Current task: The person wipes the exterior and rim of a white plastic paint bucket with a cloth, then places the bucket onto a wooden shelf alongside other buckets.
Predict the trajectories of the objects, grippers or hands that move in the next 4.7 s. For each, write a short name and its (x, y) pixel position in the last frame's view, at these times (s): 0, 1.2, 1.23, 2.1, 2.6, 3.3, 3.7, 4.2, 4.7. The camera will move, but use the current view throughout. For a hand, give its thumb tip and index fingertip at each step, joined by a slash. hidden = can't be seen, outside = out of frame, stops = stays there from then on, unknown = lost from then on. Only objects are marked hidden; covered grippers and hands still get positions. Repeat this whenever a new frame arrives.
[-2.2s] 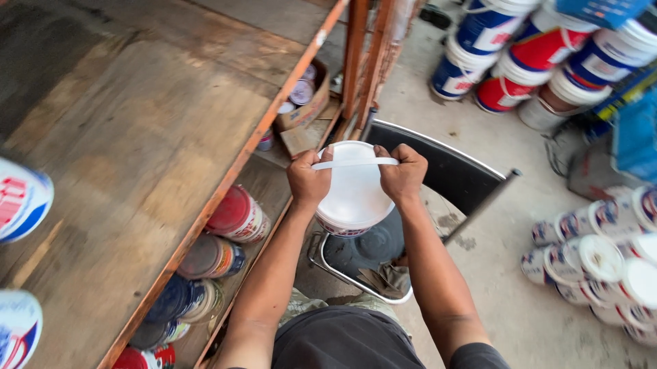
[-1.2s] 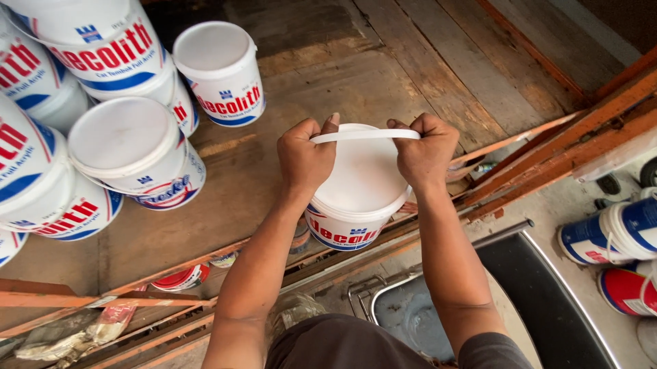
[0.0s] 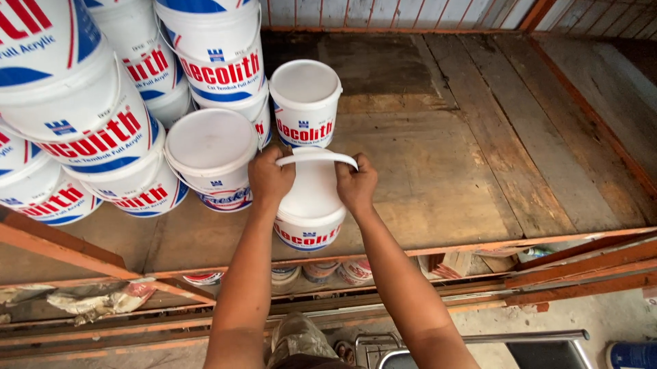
white Decolith paint bucket: (310, 201) (309, 198) (308, 198) (307, 201) (308, 206) (311, 183) (314, 184) (320, 158) (318, 82)
left hand: (290, 148)/(283, 163) (292, 166)/(270, 157) (291, 165)/(268, 156) (296, 137)/(281, 156) (298, 138)/(286, 159) (294, 151)/(282, 173) (297, 158)/(275, 177) (302, 100)/(277, 131) outside/(290, 33)
right hand: (342, 162)/(348, 170) (338, 159)/(356, 156) (339, 158)/(355, 157) (339, 150)/(343, 173) (353, 148)/(354, 174) (344, 158)/(353, 183) (350, 161)/(360, 186) (378, 96)/(385, 132) outside/(381, 38)

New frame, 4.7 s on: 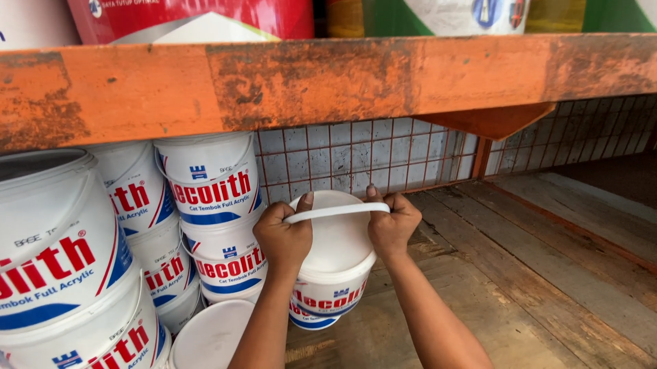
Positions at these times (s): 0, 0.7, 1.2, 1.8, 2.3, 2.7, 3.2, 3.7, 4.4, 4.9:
white Decolith paint bucket: (331, 256) (315, 248) (312, 239) (311, 233) (310, 229) (311, 227) (310, 227) stops
left hand: (312, 196)/(302, 223) (294, 193)/(289, 214) (301, 174)/(292, 188) (296, 166)/(292, 182) (294, 165)/(289, 176) (294, 168)/(290, 177) (294, 166)/(290, 175) (299, 184)/(295, 184) (295, 212)/(293, 207) (315, 245)/(283, 210)
right hand: (369, 187)/(374, 212) (346, 185)/(351, 204) (340, 162)/(346, 179) (334, 157)/(338, 170) (333, 157)/(338, 170) (335, 154)/(338, 166) (320, 168)/(323, 174) (323, 173)/(324, 179) (313, 209)/(314, 193) (311, 249)/(336, 191)

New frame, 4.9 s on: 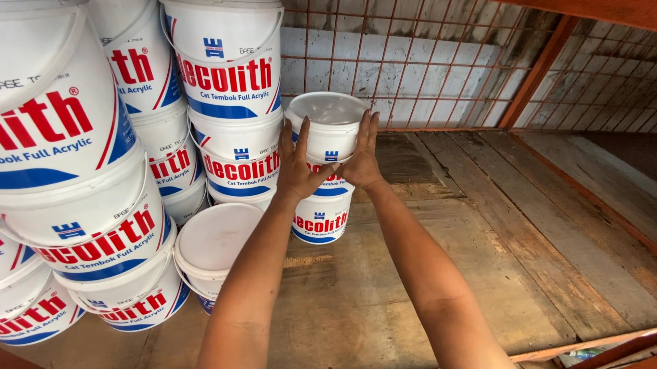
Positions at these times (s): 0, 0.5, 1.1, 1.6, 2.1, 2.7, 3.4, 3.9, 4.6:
left hand: (334, 164)/(305, 119) (330, 169)/(291, 152) (330, 178)/(287, 169) (336, 178)/(288, 171) (333, 180)/(288, 169) (326, 183)/(288, 168) (331, 150)/(304, 124) (328, 144)/(309, 120) (324, 145)/(310, 122)
right hand: (327, 168)/(368, 108) (318, 180)/(373, 135) (315, 195)/(359, 159) (320, 193)/(354, 159) (321, 193)/(357, 162) (348, 172)/(365, 147) (361, 136)/(374, 118) (359, 136)/(369, 122) (350, 134)/(369, 121)

